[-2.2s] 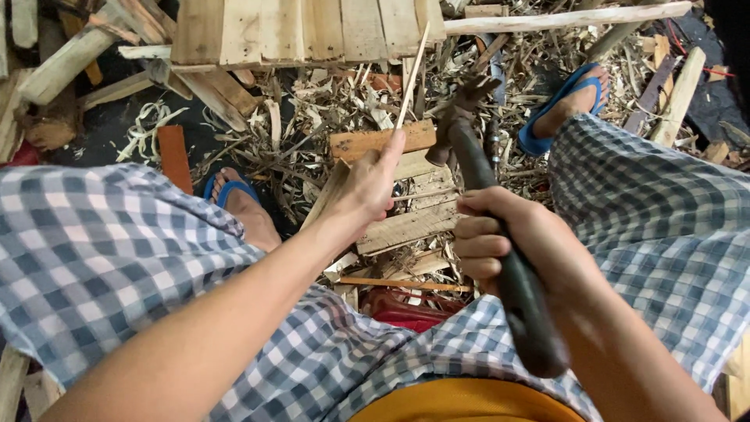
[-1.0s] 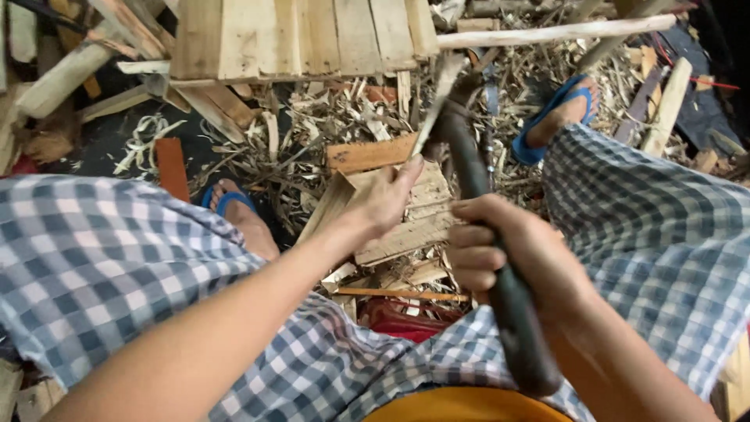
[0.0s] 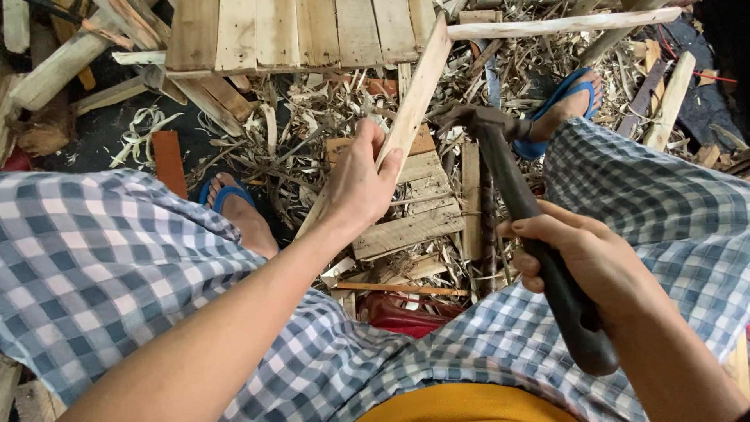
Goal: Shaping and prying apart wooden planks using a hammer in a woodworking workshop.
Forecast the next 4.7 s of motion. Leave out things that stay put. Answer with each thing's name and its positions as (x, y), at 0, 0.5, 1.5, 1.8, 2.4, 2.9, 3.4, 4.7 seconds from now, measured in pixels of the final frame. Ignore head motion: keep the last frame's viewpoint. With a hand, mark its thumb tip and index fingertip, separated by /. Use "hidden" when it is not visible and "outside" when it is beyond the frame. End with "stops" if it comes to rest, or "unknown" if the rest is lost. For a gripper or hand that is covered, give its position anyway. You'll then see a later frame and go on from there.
claw hammer with dark handle: (525, 217) (504, 199) (510, 233) (497, 233) (507, 227) (468, 221) (476, 208) (451, 185)
thin pale wooden plank: (412, 105) (417, 103) (405, 107) (413, 112) (381, 163) (365, 138) (382, 155) (386, 166)
left hand: (393, 152)/(384, 147) (398, 155)/(390, 149) (380, 151)/(378, 138) (389, 160)/(383, 120) (377, 198)/(355, 175) (335, 124)/(331, 125) (349, 131)/(350, 134) (331, 121)/(330, 133)
right hand: (523, 223)/(501, 225) (489, 220)/(482, 194) (511, 237)/(495, 247) (502, 231)/(474, 231) (492, 227)/(504, 233) (455, 220)/(480, 234) (466, 221)/(469, 227) (440, 184)/(440, 207)

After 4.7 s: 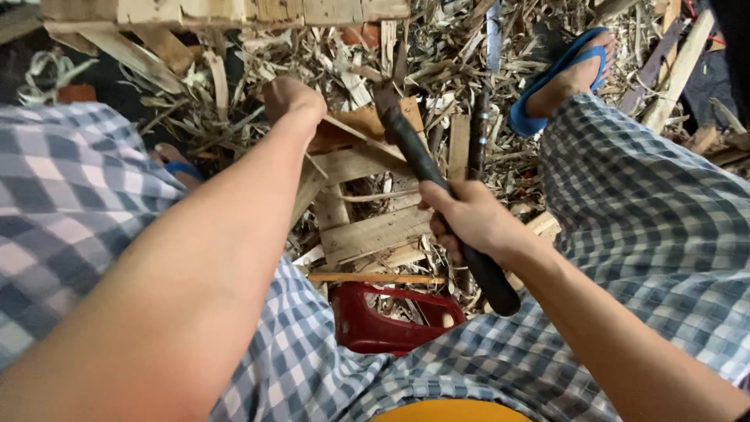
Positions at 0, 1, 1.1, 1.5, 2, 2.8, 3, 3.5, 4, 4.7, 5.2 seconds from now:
claw hammer with dark handle: (436, 185) (438, 170) (436, 170) (430, 183) (419, 196) (423, 196) (420, 193) (412, 198) (411, 201) (412, 195) (413, 196)
left hand: (295, 88)/(294, 102) (307, 98)/(298, 106) (307, 101)/(299, 108) (310, 102)/(295, 112) (309, 104)/(294, 112) (290, 98)/(294, 101) (314, 106)/(299, 113) (310, 105)/(297, 113) (306, 103)/(289, 111) (309, 111)/(297, 117) (299, 103)/(293, 107)
right hand: (423, 184)/(422, 209) (428, 157)/(421, 186) (429, 154)/(419, 185) (421, 173)/(412, 204) (417, 191)/(407, 217) (417, 185)/(409, 202) (410, 182)/(404, 210) (413, 203)/(408, 234) (414, 207)/(411, 242) (412, 202)/(412, 237) (412, 199)/(410, 233)

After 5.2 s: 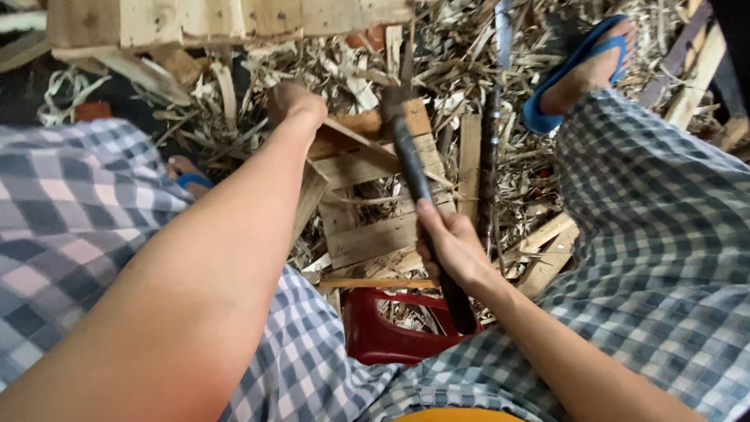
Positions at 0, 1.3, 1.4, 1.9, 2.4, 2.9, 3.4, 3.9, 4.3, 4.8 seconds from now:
claw hammer with dark handle: (422, 199) (470, 202) (475, 204) (447, 227) (453, 243) (479, 219) (517, 215) (462, 260) (474, 260) (523, 191)
thin pale wooden plank: (368, 148) (358, 95) (363, 122) hidden hidden hidden hidden hidden hidden hidden
left hand: (305, 101)/(299, 105) outside (345, 3)/outside (363, 107)/(356, 90) (345, 100)/(353, 102) (351, 140)/(354, 107) (357, 141)/(356, 116) (365, 142)/(359, 117) (368, 149)/(370, 121) (381, 161)/(377, 142)
right hand: (421, 203)/(419, 238) (469, 201)/(453, 243) (472, 200)/(452, 245) (442, 211)/(427, 254) (458, 202)/(432, 255) (477, 182)/(460, 228) (498, 181)/(485, 212) (451, 225)/(446, 260) (461, 216)/(453, 256) (516, 144)/(500, 184)

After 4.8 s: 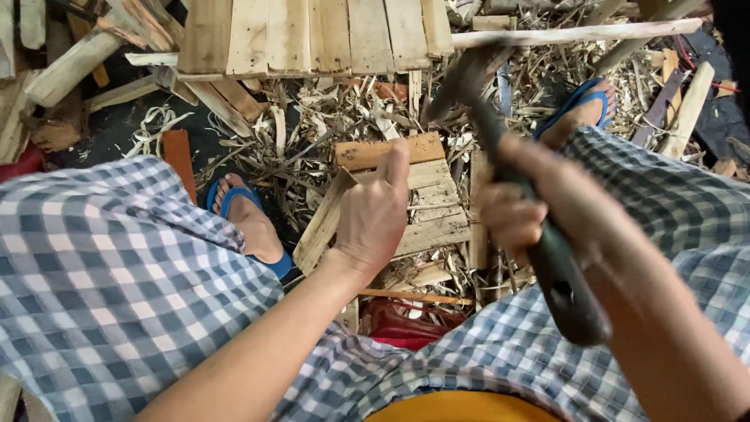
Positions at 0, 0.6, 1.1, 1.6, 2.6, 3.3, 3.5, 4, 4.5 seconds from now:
claw hammer with dark handle: (516, 182) (504, 211) (516, 252) (554, 242) (527, 196) (502, 228) (494, 233) (492, 245) (541, 221)
thin pale wooden plank: hidden hidden (398, 143) (491, 196) (480, 165) (457, 138) (449, 136) (440, 139) (413, 140)
left hand: (404, 163)/(401, 148) (400, 157)/(400, 140) (384, 139)/(404, 111) (467, 231)/(497, 234) (479, 205)/(479, 178) (466, 166)/(465, 144) (459, 159)/(457, 142) (452, 153)/(446, 147) (411, 123)/(430, 135)
right hand: (507, 146)/(497, 176) (496, 170)/(502, 192) (500, 210)/(496, 226) (525, 183)/(528, 190) (496, 201)/(494, 198) (474, 232)/(468, 227) (473, 237)/(464, 232) (470, 244)/(462, 242) (525, 235)/(504, 221)

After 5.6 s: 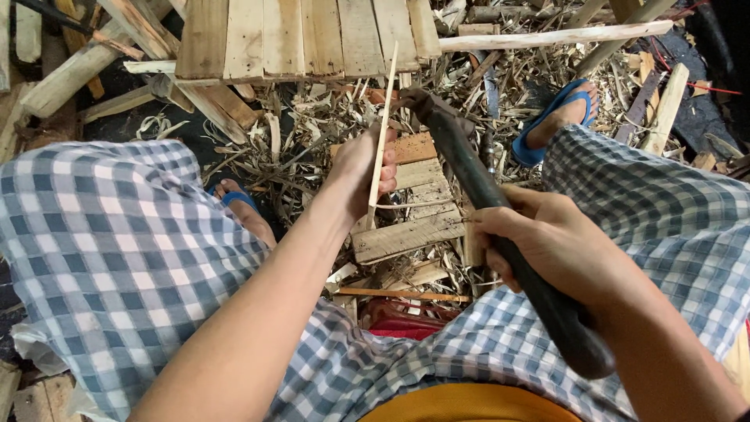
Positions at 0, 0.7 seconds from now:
claw hammer with dark handle: (492, 211) (527, 192)
right hand: (478, 219)/(470, 234) (516, 208)/(510, 216)

